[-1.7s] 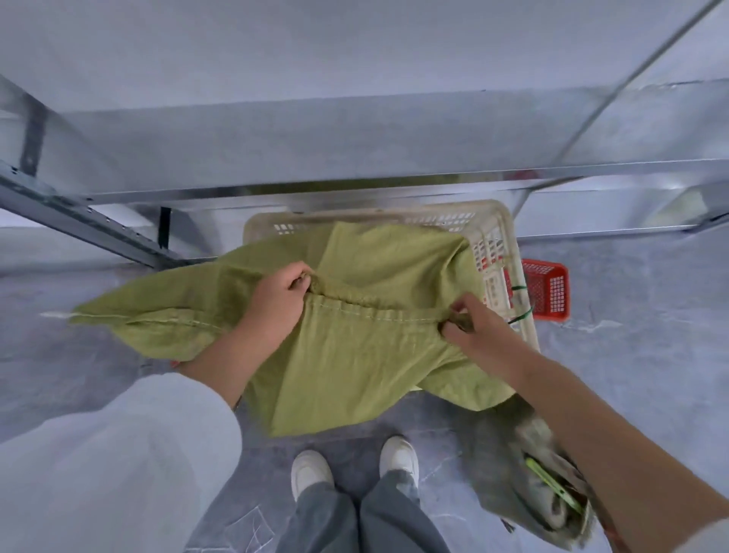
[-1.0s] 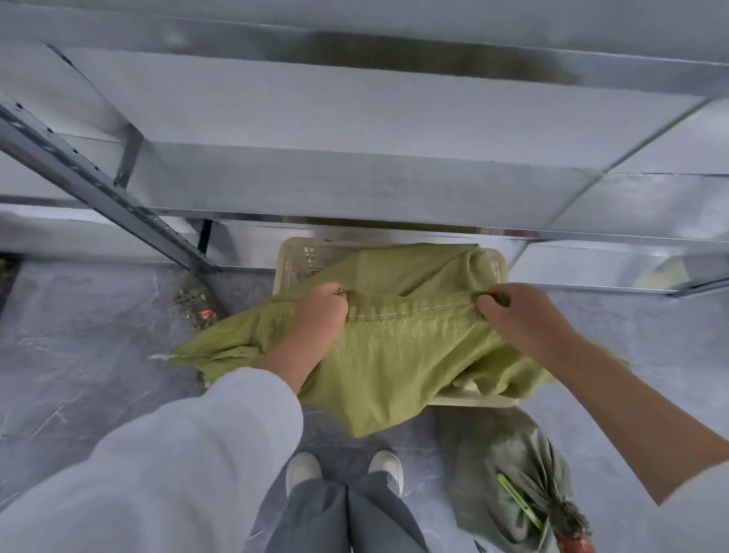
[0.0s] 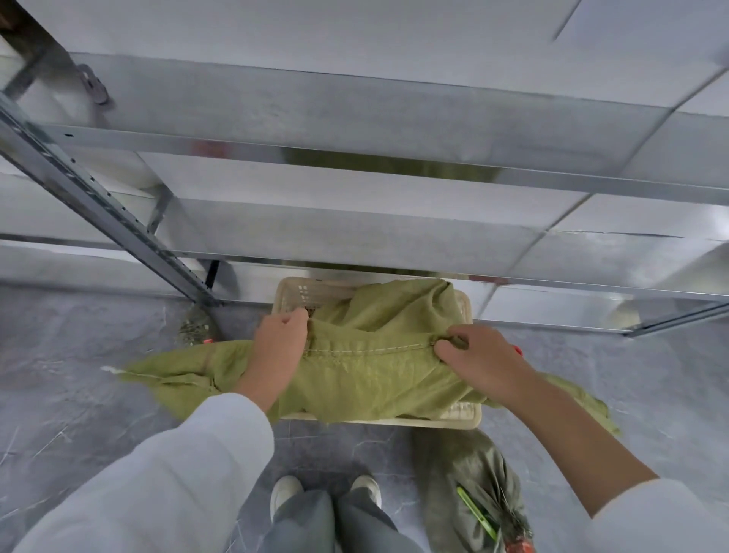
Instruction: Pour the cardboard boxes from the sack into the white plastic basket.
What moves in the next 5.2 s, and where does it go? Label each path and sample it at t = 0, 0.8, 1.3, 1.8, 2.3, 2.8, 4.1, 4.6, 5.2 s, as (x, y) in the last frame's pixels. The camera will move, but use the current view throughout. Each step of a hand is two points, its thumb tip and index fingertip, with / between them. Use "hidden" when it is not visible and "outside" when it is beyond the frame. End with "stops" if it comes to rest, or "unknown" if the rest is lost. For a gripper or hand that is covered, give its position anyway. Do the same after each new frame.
green woven sack: (370, 359) (367, 373) (365, 381) (376, 390) (388, 394) (388, 390) (433, 369) (440, 361) (426, 362)
left hand: (299, 314)/(295, 334) (287, 287)/(277, 310) (278, 275)/(261, 301) (270, 257)/(250, 286) (274, 249)/(256, 282) (284, 265)/(273, 295) (305, 200)/(295, 221) (322, 146)/(307, 167) (332, 199)/(326, 229)
right hand: (439, 343)/(449, 360) (455, 326)/(456, 343) (467, 319)/(468, 341) (491, 298)/(502, 327) (511, 288)/(511, 312) (503, 288)/(496, 304) (568, 233)/(549, 240) (627, 215)/(615, 212) (556, 212)/(530, 221)

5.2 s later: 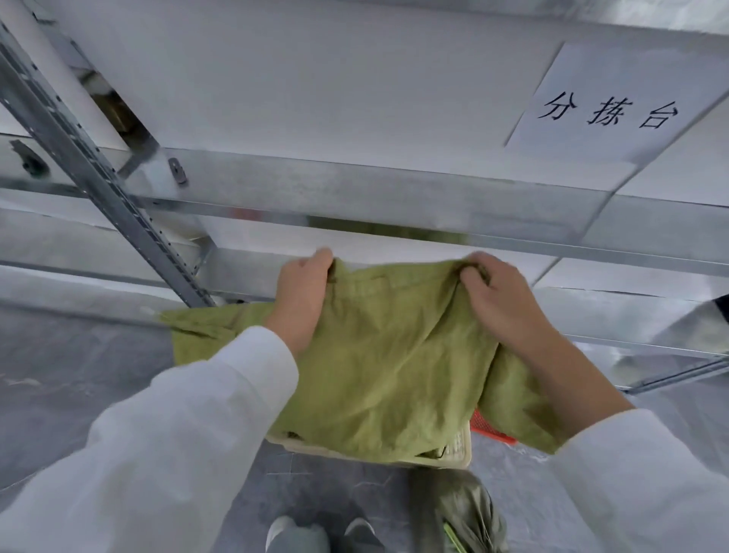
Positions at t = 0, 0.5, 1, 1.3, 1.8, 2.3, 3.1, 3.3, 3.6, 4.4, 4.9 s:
green woven sack: (382, 359) (367, 318) (366, 362) (374, 305) (373, 287) (370, 299) hidden hidden hidden (453, 184) (395, 320)
left hand: (328, 254)/(322, 272) (311, 188)/(305, 214) (335, 300)/(320, 300) (322, 196)/(316, 209) (313, 173)/(317, 181) (302, 191)/(288, 206) unknown
right hand: (465, 267)/(450, 272) (484, 207)/(469, 218) (429, 347)/(452, 312) (468, 232)/(494, 236) (453, 212)/(471, 222) (484, 218)/(491, 221) unknown

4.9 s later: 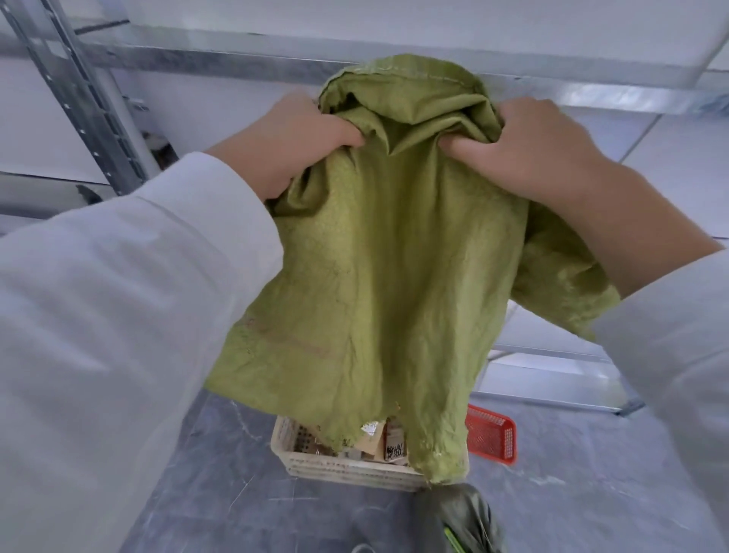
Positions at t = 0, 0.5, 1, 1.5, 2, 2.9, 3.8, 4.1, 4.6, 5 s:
green woven sack: (393, 268) (367, 407) (410, 509) (509, 515) outside outside outside outside outside outside
left hand: (372, 137)/(356, 139) (375, 295)/(375, 303) (393, 358)/(423, 359) outside/(451, 309) outside unknown
right hand: (439, 135)/(478, 159) (373, 303)/(384, 349) outside/(343, 428) outside/(669, 546) outside unknown

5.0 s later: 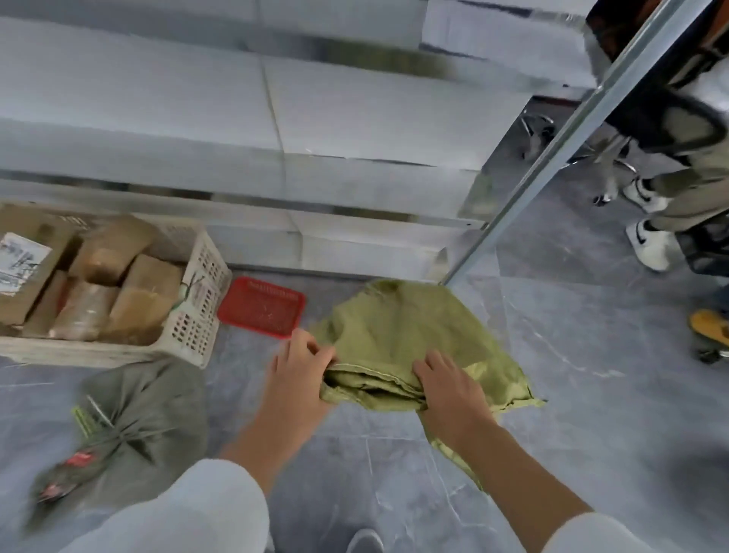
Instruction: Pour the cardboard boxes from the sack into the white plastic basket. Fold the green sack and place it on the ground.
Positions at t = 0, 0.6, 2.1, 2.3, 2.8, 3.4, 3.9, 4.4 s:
green woven sack: (410, 342) (369, 415) (312, 414) stops
left hand: (340, 389)/(337, 366) (331, 520)/(330, 497) outside unknown
right hand: (420, 404)/(416, 380) (385, 529)/(377, 501) outside/(8, 540) outside outside outside outside (63, 449)/(84, 419)

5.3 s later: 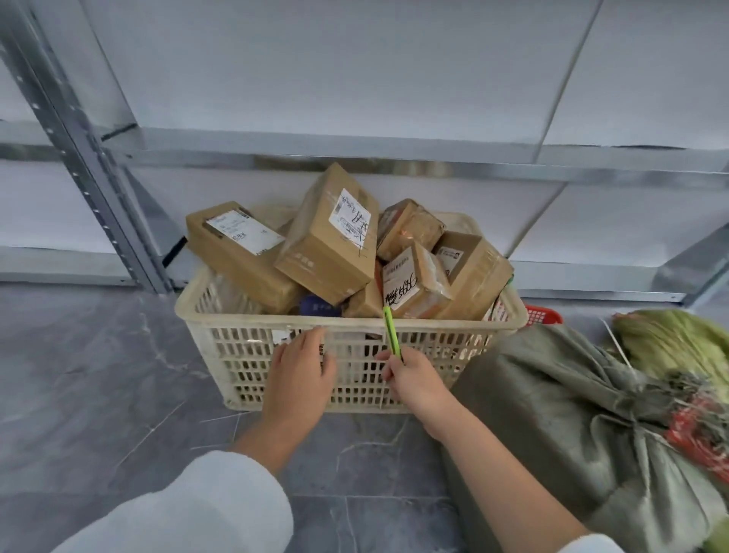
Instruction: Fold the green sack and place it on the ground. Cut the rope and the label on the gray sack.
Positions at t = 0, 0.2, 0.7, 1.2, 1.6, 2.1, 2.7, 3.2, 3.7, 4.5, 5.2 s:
gray woven sack: (581, 433) (581, 433) (581, 433) (581, 433) (598, 522) (514, 460) (369, 454) (391, 448) (390, 452) (389, 455) (386, 463)
green utility knife: (392, 334) (386, 335) (406, 325) (512, 223) (633, 275) (550, 319) (380, 362) (427, 399) (426, 406) (413, 407) (408, 416)
left hand: (326, 349)/(320, 327) (335, 360)/(313, 333) (359, 364)/(342, 334) (534, 375)/(511, 320) (692, 471)/(659, 371) (496, 353)/(503, 334) (286, 307)/(317, 338) (330, 310)/(380, 311) (328, 312)/(377, 312) (319, 314)/(333, 339) (335, 321)/(380, 356)
right hand: (394, 356)/(377, 361) (389, 355)/(376, 361) (404, 334)/(400, 361) (513, 242)/(497, 276) (640, 269)/(622, 300) (549, 312)/(536, 313) (361, 331)/(348, 359) (396, 376)/(402, 391) (393, 386)/(399, 399) (382, 382)/(388, 406) (380, 389)/(387, 416)

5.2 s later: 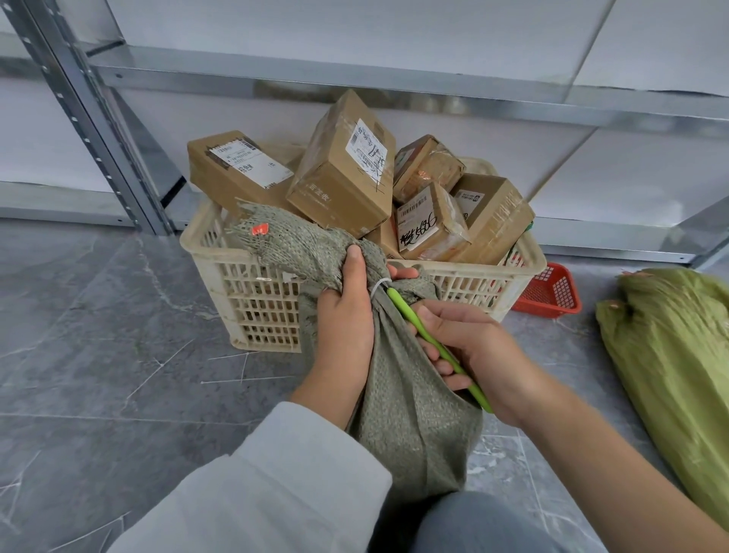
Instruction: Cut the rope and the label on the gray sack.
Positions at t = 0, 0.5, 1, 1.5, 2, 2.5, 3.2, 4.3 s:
gray woven sack: (404, 393) (403, 396) (400, 405) (393, 407) (394, 409) (383, 377) (397, 402) (348, 323)
green utility knife: (435, 344) (442, 361) (428, 366) (425, 375) (430, 385) (510, 384) (424, 321) (173, 375)
left hand: (358, 248)/(406, 285) (350, 241)/(374, 277) (365, 252)/(368, 293) (361, 255)/(350, 287) (364, 261)/(356, 291) (319, 258)/(316, 282) (353, 251)/(357, 261) (109, 422)/(119, 417)
right hand: (409, 315)/(417, 341) (415, 326)/(416, 349) (404, 324)/(402, 347) (408, 335)/(404, 353) (410, 346)/(408, 360) (488, 344)/(491, 356) (423, 271)/(403, 295) (164, 371)/(161, 373)

